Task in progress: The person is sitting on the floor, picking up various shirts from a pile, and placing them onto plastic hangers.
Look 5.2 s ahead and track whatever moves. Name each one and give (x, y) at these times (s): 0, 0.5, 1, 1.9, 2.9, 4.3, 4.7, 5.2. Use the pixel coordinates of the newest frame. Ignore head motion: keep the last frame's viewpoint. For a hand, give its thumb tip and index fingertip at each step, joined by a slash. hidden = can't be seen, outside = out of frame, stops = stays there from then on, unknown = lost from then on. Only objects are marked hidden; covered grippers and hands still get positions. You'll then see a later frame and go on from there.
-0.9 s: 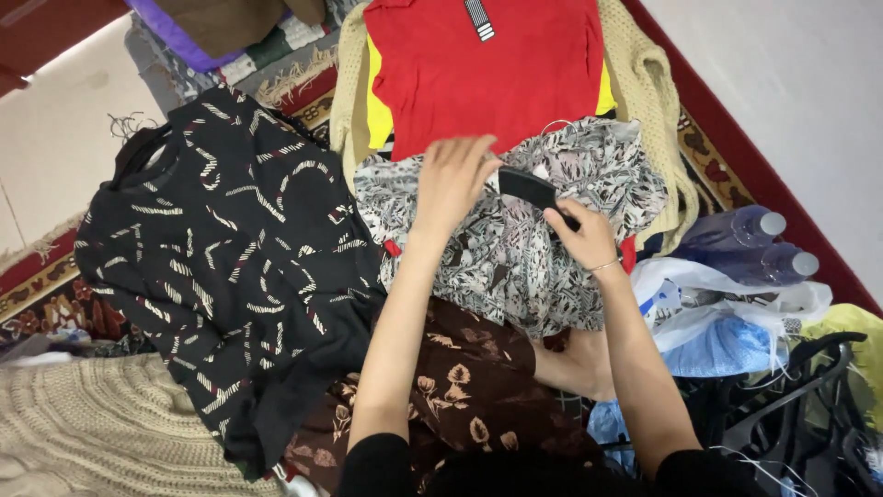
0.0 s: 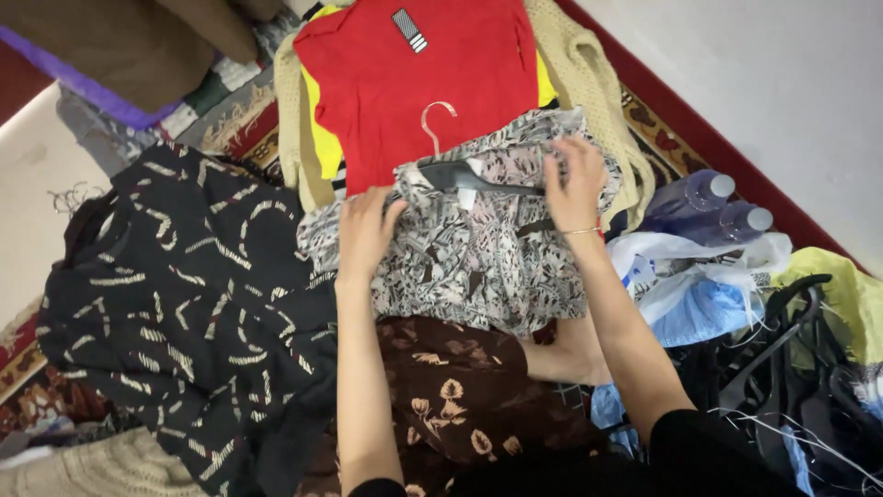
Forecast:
black-and-white leaf-print blouse: (469, 235) (468, 233) (462, 221) (455, 213) (465, 210) (463, 228) (460, 223) (461, 219)
black plastic hanger with metal hook: (453, 175) (425, 183) (404, 157) (422, 109) (438, 123) stops
left hand: (407, 202)/(394, 192) (381, 208)/(370, 202) (367, 197)/(349, 192) (379, 145)/(369, 142) (452, 239)/(410, 222) (405, 240)/(396, 242) (410, 242)/(402, 242) (448, 232)/(436, 230)
right hand: (545, 155)/(548, 144) (539, 146)/(531, 142) (574, 117)/(562, 99) (517, 197)/(509, 190) (507, 224)/(512, 223) (501, 208)/(502, 196) (480, 226)/(501, 197) (479, 233)/(499, 210)

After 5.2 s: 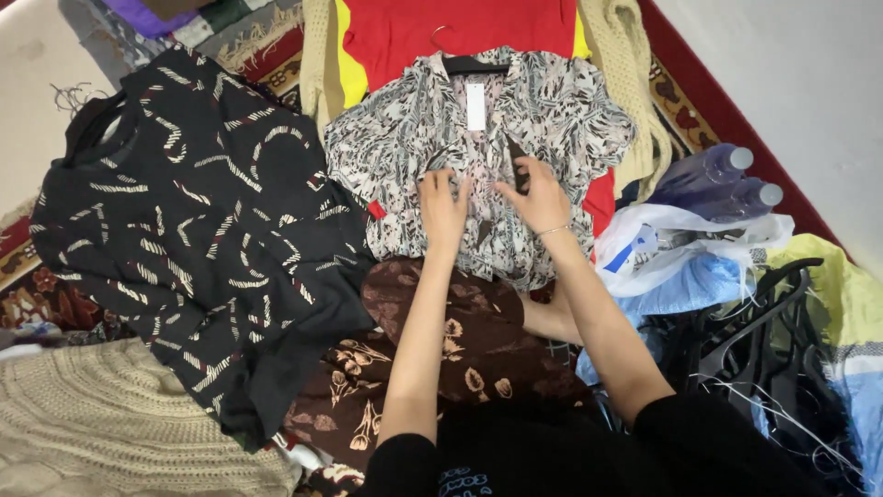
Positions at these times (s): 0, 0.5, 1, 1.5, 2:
left hand: (465, 177)/(453, 175) (442, 180)/(437, 173) (443, 178)/(438, 169) (445, 180)/(445, 173) (449, 171)/(448, 167)
right hand: (497, 183)/(519, 162) (523, 163)/(527, 151) (488, 191)/(481, 177) (491, 182)/(483, 157) (480, 162)/(496, 151)

